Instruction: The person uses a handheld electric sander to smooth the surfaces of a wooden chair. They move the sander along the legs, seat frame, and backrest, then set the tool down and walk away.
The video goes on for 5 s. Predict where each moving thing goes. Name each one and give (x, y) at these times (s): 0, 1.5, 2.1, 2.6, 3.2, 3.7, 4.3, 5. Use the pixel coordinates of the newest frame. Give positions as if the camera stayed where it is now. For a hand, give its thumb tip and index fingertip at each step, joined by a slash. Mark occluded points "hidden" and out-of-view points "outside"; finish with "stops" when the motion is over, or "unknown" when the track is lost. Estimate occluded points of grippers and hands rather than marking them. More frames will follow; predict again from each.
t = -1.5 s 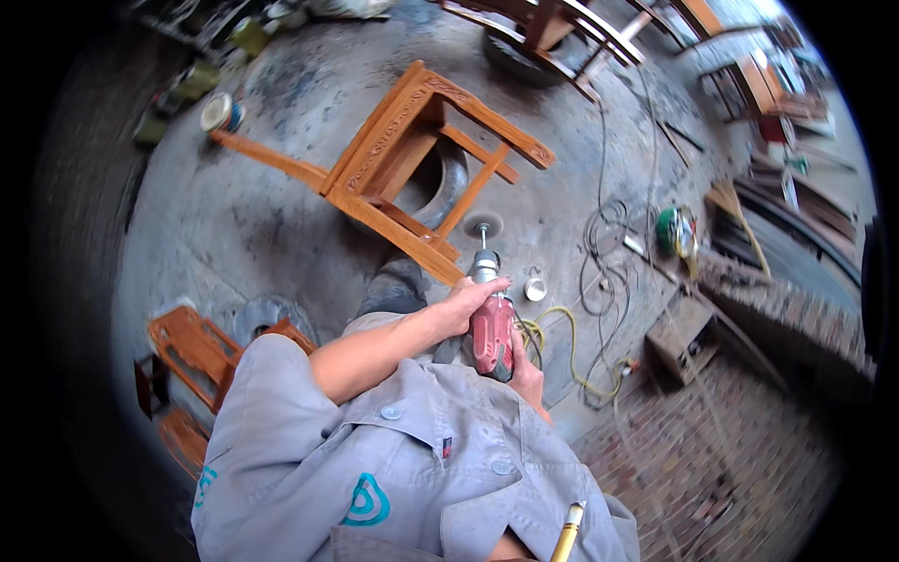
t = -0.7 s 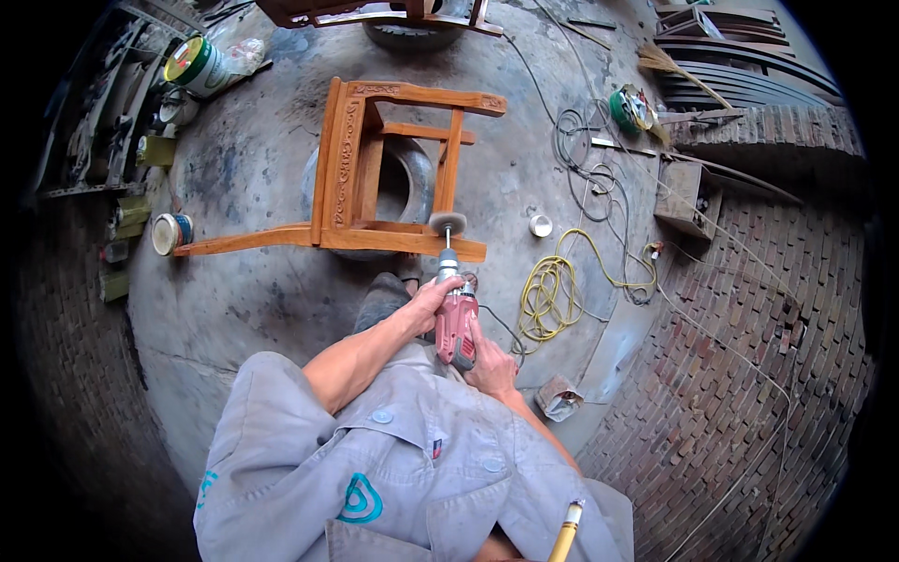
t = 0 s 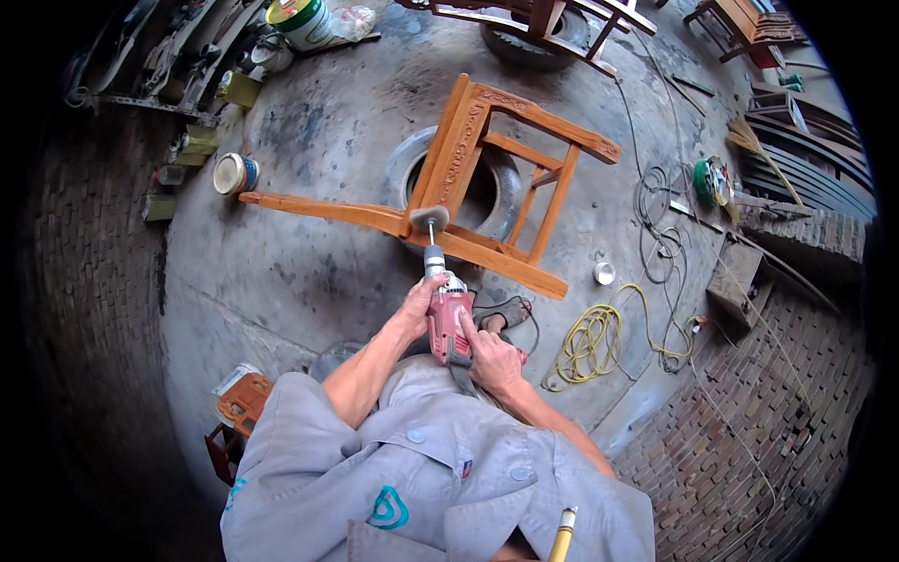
red electric drill with sanding wheel: (448, 315) (467, 262) (492, 190) (491, 216) (515, 184) (500, 175) (602, 223) (612, 226)
left hand: (445, 276)/(451, 275) (465, 220)/(471, 224) (491, 149)/(494, 157) (486, 178)/(489, 182) (521, 143)/(524, 152) (505, 136)/(511, 149) (612, 184)/(607, 191) (608, 187)/(606, 195)
right hand: (477, 354)/(466, 313) (499, 306)/(488, 254) (521, 238)/(514, 182) (518, 264)/(511, 212) (519, 233)/(533, 180) (517, 227)/(522, 173) (604, 273)/(624, 225) (628, 272)/(636, 223)

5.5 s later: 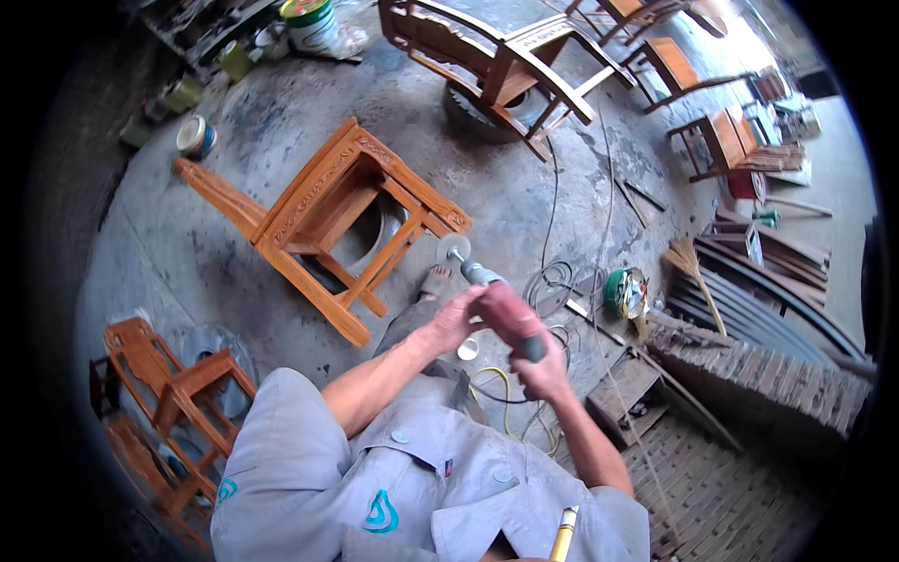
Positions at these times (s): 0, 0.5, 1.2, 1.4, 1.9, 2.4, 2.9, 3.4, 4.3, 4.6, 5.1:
red electric drill with sanding wheel: (504, 312) (563, 219) (532, 164) (505, 153) (470, 192) (406, 232) (334, 188) (358, 172) (414, 133) (435, 124) (455, 115)
left hand: (483, 284)/(495, 286) (534, 208)/(548, 210) (504, 166)/(511, 164) (478, 155)/(486, 157) (443, 196)/(453, 200) (379, 238)/(394, 243) (308, 188)/(325, 193) (330, 174)/(345, 181) (388, 128)/(403, 129) (410, 116)/(423, 116) (428, 111)/(441, 113)
right hand: (515, 356)/(524, 322) (596, 199)/(581, 227) (548, 141)/(550, 164) (524, 130)/(525, 152) (483, 157)/(488, 182) (414, 197)/(423, 221) (350, 159)/(349, 181) (373, 149)/(374, 166) (439, 115)/(438, 133) (461, 107)/(456, 126) (479, 98)/(479, 117)

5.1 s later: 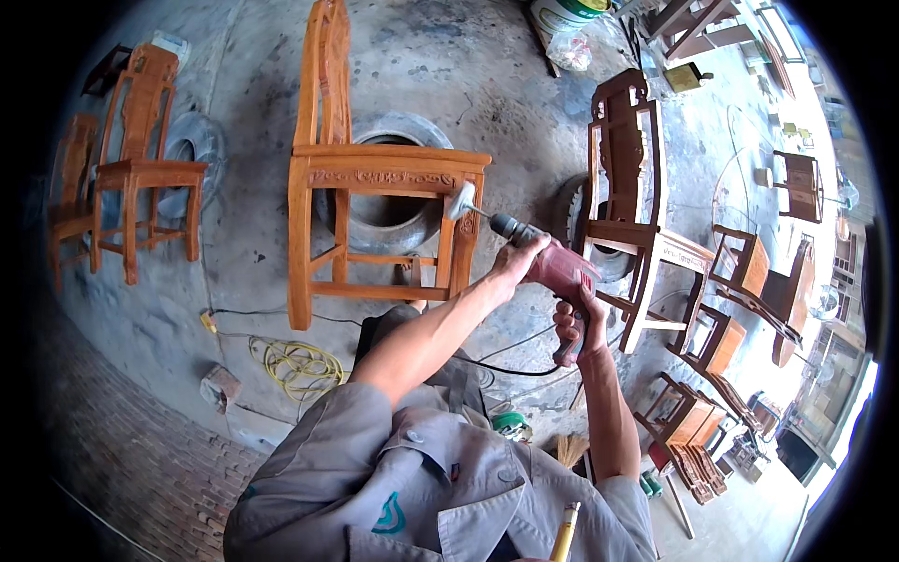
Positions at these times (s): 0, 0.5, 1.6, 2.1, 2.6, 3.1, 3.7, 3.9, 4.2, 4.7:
red electric drill with sanding wheel: (556, 267) (547, 269) (365, 229) (350, 205) (454, 261) (520, 321) (521, 370) (529, 372) (620, 389) (684, 476)
left hand: (546, 238)/(551, 246) (545, 241)/(548, 249) (356, 199)/(365, 208) (335, 171)/(350, 181) (452, 227)/(457, 234) (523, 291)/(522, 294) (516, 351)/(519, 348) (513, 353)/(513, 349) (421, 346)/(422, 344) (405, 375)/(402, 368)
right hand: (586, 285)/(567, 294) (578, 292)/(557, 296) (383, 246)/(372, 258) (360, 220)/(350, 229) (467, 289)/(450, 292) (537, 346)/(519, 347) (541, 392)/(529, 393) (552, 396)/(538, 394) (624, 422)/(616, 430) (669, 501)/(662, 503)

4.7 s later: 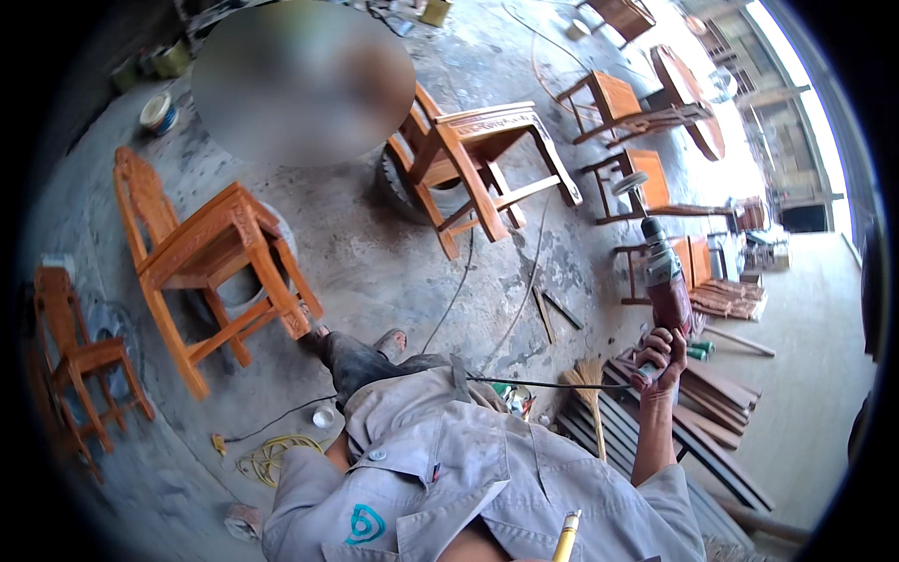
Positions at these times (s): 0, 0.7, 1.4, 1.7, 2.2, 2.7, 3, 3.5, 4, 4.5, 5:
red electric drill with sanding wheel: (666, 292) (521, 279) (464, 246) (462, 244) (536, 218) (543, 221) (543, 223) (544, 224) (543, 218) (529, 169) (510, 141)
left hand: (345, 407)/(343, 404) (474, 248)/(471, 265) (481, 228)/(475, 243) (476, 225)/(471, 241) (551, 206)/(543, 213) (556, 210)/(548, 221) (555, 214)/(548, 224) (557, 214)/(548, 222) (557, 208)/(549, 218) (546, 159)/(538, 173) (520, 128)/(518, 144)
right hand: (677, 331)/(670, 340) (512, 317)/(533, 299) (459, 292)/(481, 250) (460, 287)/(481, 246) (522, 250)/(555, 223) (535, 251)/(562, 225) (531, 254)/(558, 228) (530, 254)/(559, 229) (531, 246)/(561, 222) (520, 197)/(548, 171) (504, 167)/(526, 140)

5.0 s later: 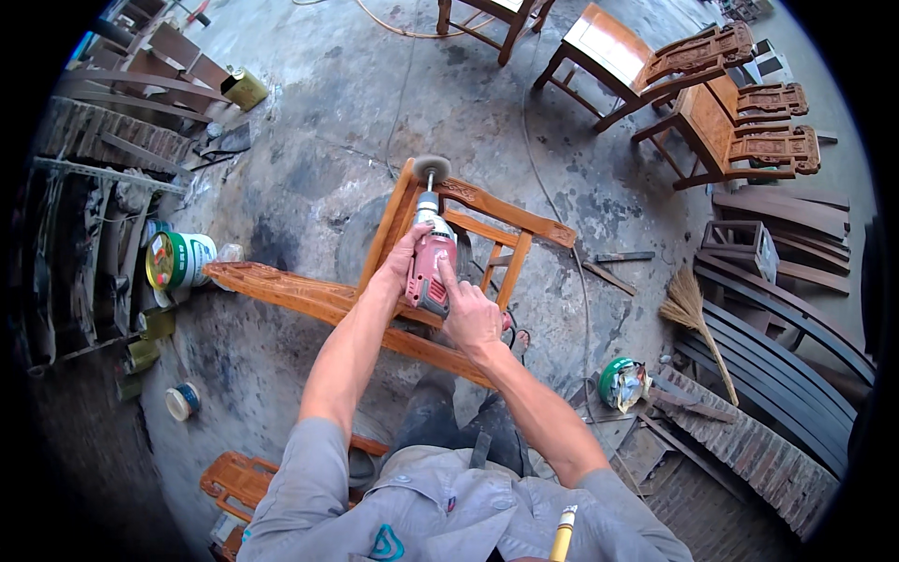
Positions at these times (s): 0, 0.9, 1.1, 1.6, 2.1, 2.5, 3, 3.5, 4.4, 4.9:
red electric drill with sanding wheel: (433, 263) (455, 280) (444, 266) (446, 263) (442, 294) (439, 325) (431, 362) (433, 399) (439, 402) (466, 341)
left hand: (428, 224)/(445, 236) (462, 242)/(473, 258) (443, 229)/(458, 242) (439, 225)/(457, 237) (431, 256)/(449, 265) (425, 289)/(442, 294) (418, 332)/(436, 333) (414, 367)/(429, 365) (417, 372)/(434, 368) (446, 327)/(454, 320)
right hand: (455, 309)/(447, 260) (470, 331)/(472, 280) (473, 318)/(462, 264) (479, 309)/(460, 257) (476, 339)/(455, 288) (471, 364)/(452, 319) (473, 399)/(443, 359) (474, 423)/(441, 392) (485, 429)/(451, 393) (495, 366)/(488, 368)

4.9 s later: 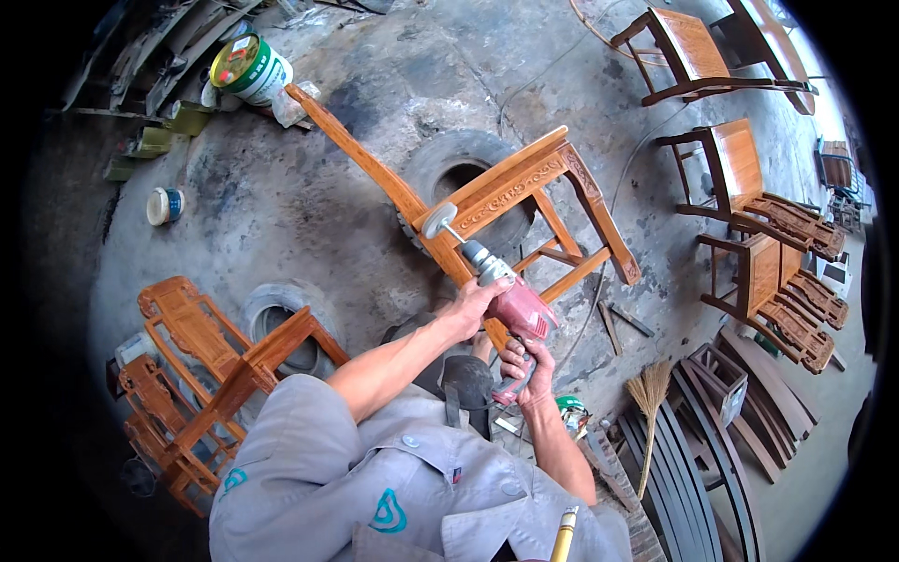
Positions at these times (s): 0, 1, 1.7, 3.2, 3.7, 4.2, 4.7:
red electric drill with sanding wheel: (515, 302) (547, 274) (485, 290) (535, 294) (547, 286) (569, 269) (589, 245)
left hand: (508, 280)/(510, 277) (550, 253)/(543, 258) (478, 267)/(481, 268) (530, 272)/(517, 271) (542, 262)/(518, 265) (537, 303)/(534, 285) outside/(736, 471)
right hand: (530, 339)/(521, 337) (559, 309)/(552, 312) (500, 327)/(492, 329) (554, 323)/(547, 328) (565, 313)/(559, 320) (581, 296)/(576, 304) (600, 274)/(593, 276)

